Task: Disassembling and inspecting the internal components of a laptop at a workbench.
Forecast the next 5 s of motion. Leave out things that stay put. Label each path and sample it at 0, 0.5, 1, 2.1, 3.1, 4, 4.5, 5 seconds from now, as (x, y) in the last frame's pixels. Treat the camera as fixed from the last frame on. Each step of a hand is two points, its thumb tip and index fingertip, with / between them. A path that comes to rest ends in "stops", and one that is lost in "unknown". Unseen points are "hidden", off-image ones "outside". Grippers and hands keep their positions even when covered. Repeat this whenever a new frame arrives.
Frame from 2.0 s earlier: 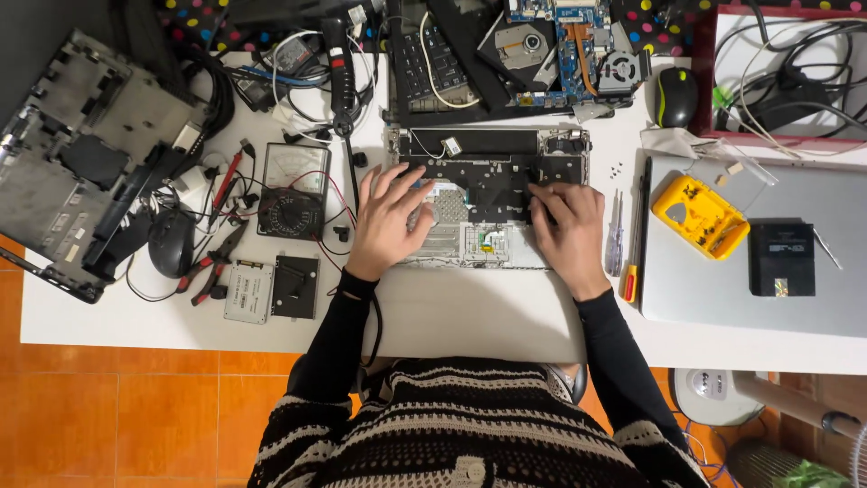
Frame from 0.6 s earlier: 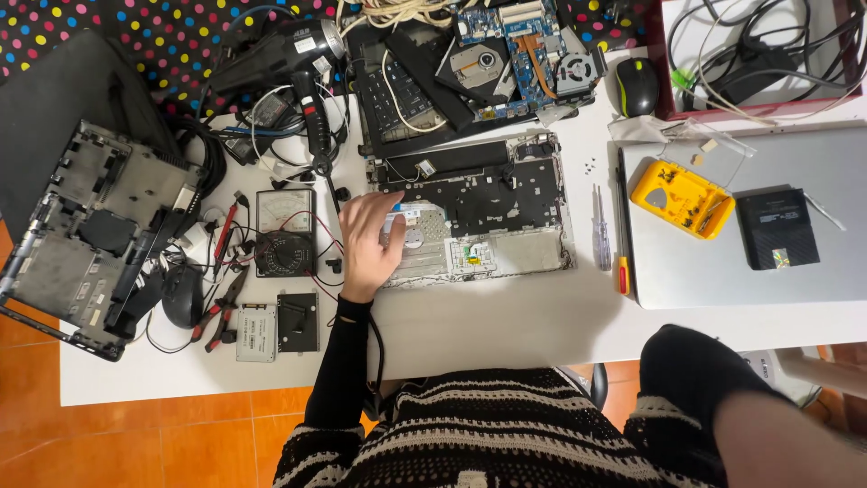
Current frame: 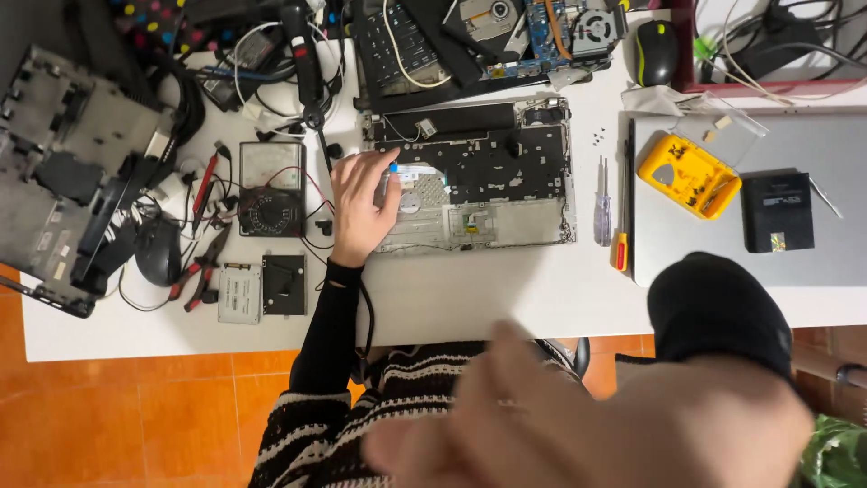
small blue circuit board: hidden hidden hidden hidden hidden hidden (555, 64) (529, 95)
blue laptop motherboard with fan and copper heat pipe: (553, 24) (553, 24) outside outside outside outside outside outside
left hand: (395, 177)/(395, 152) (427, 164)/(423, 133) (523, 82)/(512, 54) (514, 34)/(507, 32) outside outside (522, 21)/(509, 7) (501, 85)/(503, 59)
right hand: (477, 435)/(422, 427) (626, 88)/(648, 74) (601, 64)/(605, 55) (603, 73)/(602, 64) (598, 42)/(605, 21) (519, 47)/(541, 0) (534, 78)/(571, 56) (514, 126)/(543, 76)

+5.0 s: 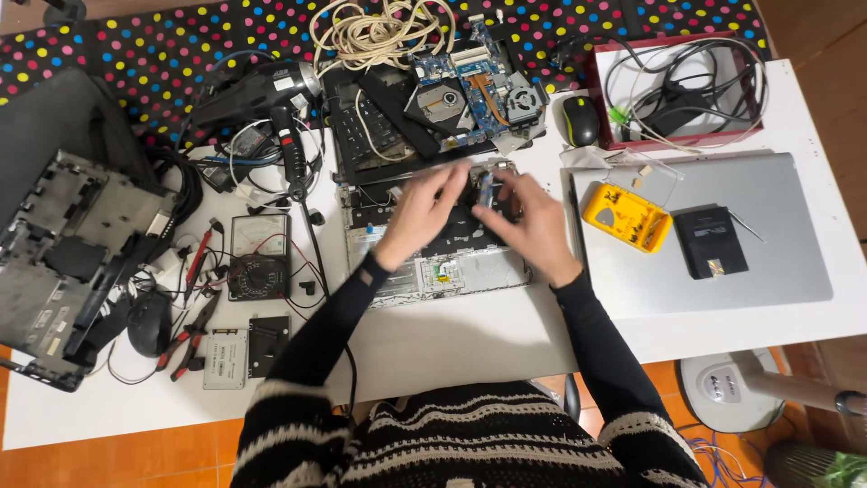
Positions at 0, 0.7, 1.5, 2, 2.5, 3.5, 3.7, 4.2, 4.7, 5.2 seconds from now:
small blue circuit board: (485, 188) (435, 233) (440, 243) stops
left hand: (464, 182)/(465, 162) (433, 242)/(433, 229) (432, 248)/(435, 241) (427, 244)/(435, 239) (426, 242)/(432, 238) (438, 252)/(440, 247) (438, 253)/(438, 248) stops
right hand: (476, 213)/(495, 174) (456, 257)/(457, 237) (447, 254)/(448, 234) (447, 254)/(450, 232) (455, 247)/(457, 242) (454, 249)/(453, 243) (454, 249)/(454, 242) (454, 253)/(457, 246) stops

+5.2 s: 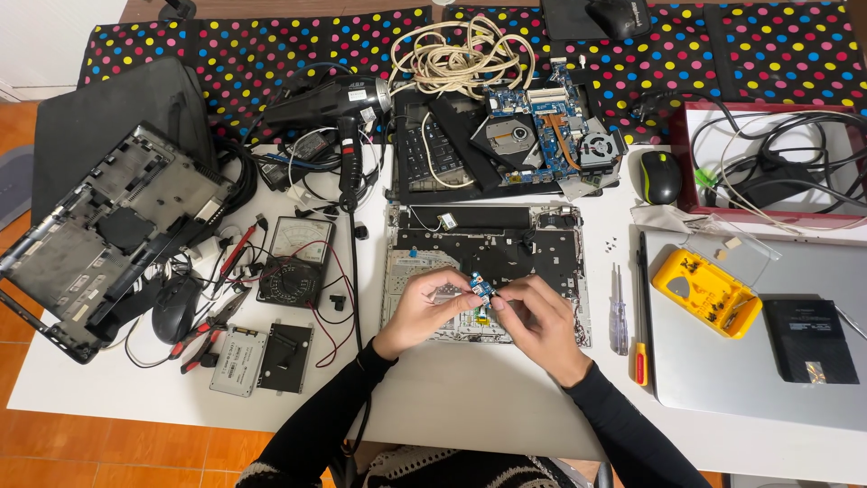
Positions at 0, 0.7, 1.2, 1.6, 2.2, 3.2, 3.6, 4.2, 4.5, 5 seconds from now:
left hand: (477, 301)/(473, 296) (477, 301)/(472, 296) (480, 302)/(484, 281) (481, 303)/(486, 287) (475, 293)/(489, 276) (475, 299)/(480, 286) (475, 300)/(481, 288) (479, 305)/(486, 295) stops
right hand: (495, 302)/(501, 296) (496, 302)/(503, 294) (502, 295)/(504, 294) (497, 301)/(495, 289) (488, 308)/(492, 281) (485, 316)/(489, 288) (483, 318)/(491, 282) (478, 327)/(493, 275) stops

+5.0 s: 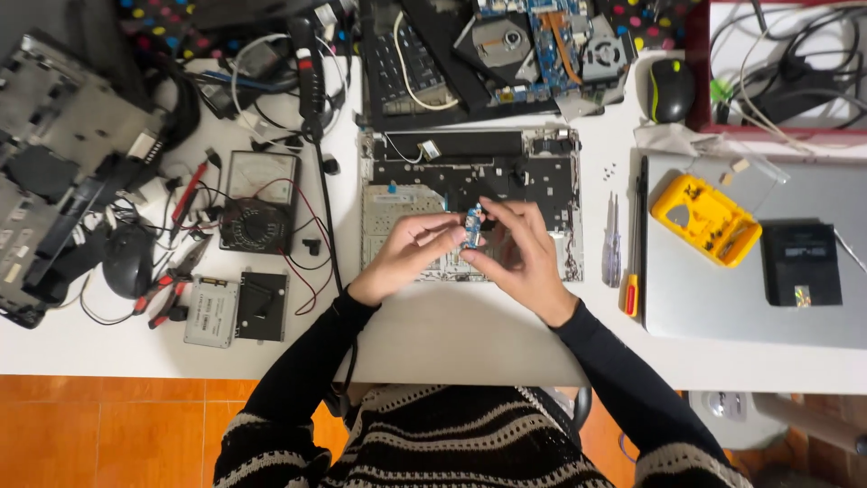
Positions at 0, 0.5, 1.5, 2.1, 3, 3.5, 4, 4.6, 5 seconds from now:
small blue circuit board: (473, 226) (473, 224) (468, 237) (470, 242) (464, 240) (468, 240) (349, 169) (361, 162) (377, 177)
left hand: (461, 234)/(475, 227) (457, 232)/(472, 222) (455, 246)/(470, 229) (457, 250)/(471, 229) (452, 250)/(467, 228) (456, 249)/(461, 229) (347, 177)/(343, 167) (357, 172)/(353, 149) (374, 185)/(369, 162)
right hand: (465, 257)/(484, 201) (467, 252)/(485, 199) (463, 263)/(478, 215) (462, 269)/(478, 223) stops

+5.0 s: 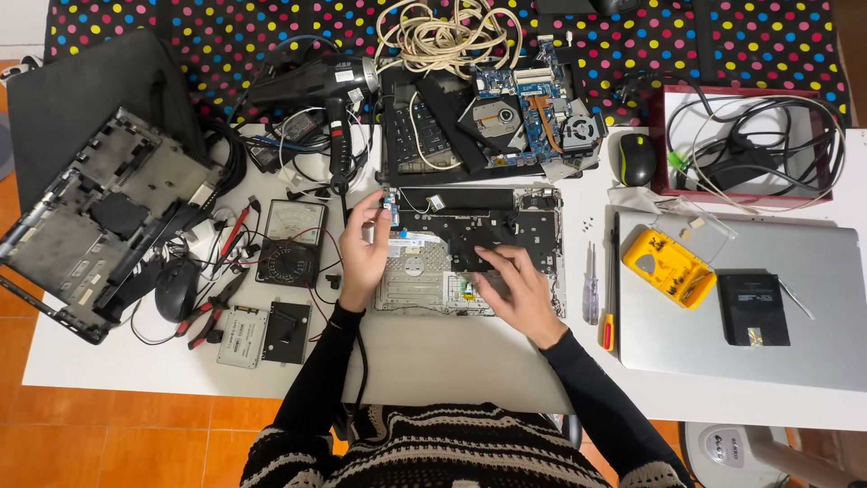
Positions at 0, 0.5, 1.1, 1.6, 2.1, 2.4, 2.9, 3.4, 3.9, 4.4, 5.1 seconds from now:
left hand: (387, 213)/(384, 193) (378, 213)/(375, 195) (375, 212)/(373, 202) (387, 220)/(375, 207) (389, 226)/(375, 209) (391, 227)/(376, 213) (395, 230)/(378, 214) stops

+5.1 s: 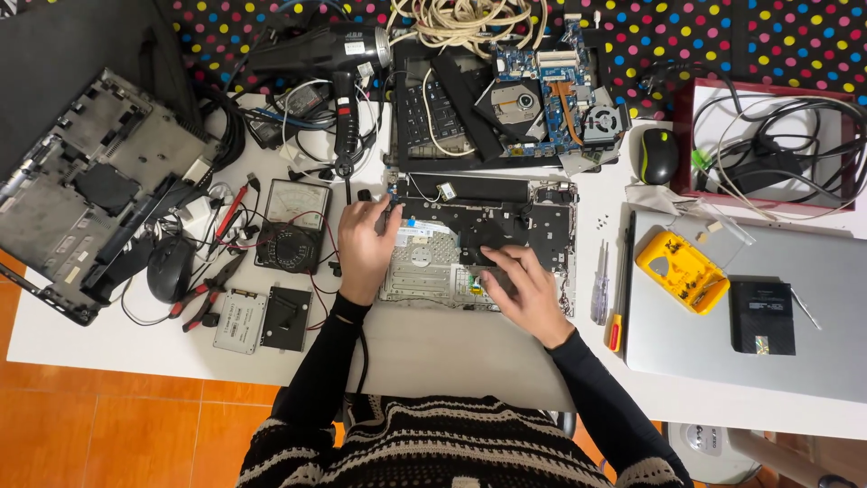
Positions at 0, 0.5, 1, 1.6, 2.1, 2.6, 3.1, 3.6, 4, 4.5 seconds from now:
left hand: (399, 210)/(387, 195) (398, 211)/(389, 200) (402, 214)/(395, 208) (403, 213)/(396, 206) (416, 229)/(393, 208) (393, 227)/(388, 209) (380, 213)/(375, 198) (384, 214)/(383, 202) (389, 214)/(385, 204) (392, 216)/(387, 210)

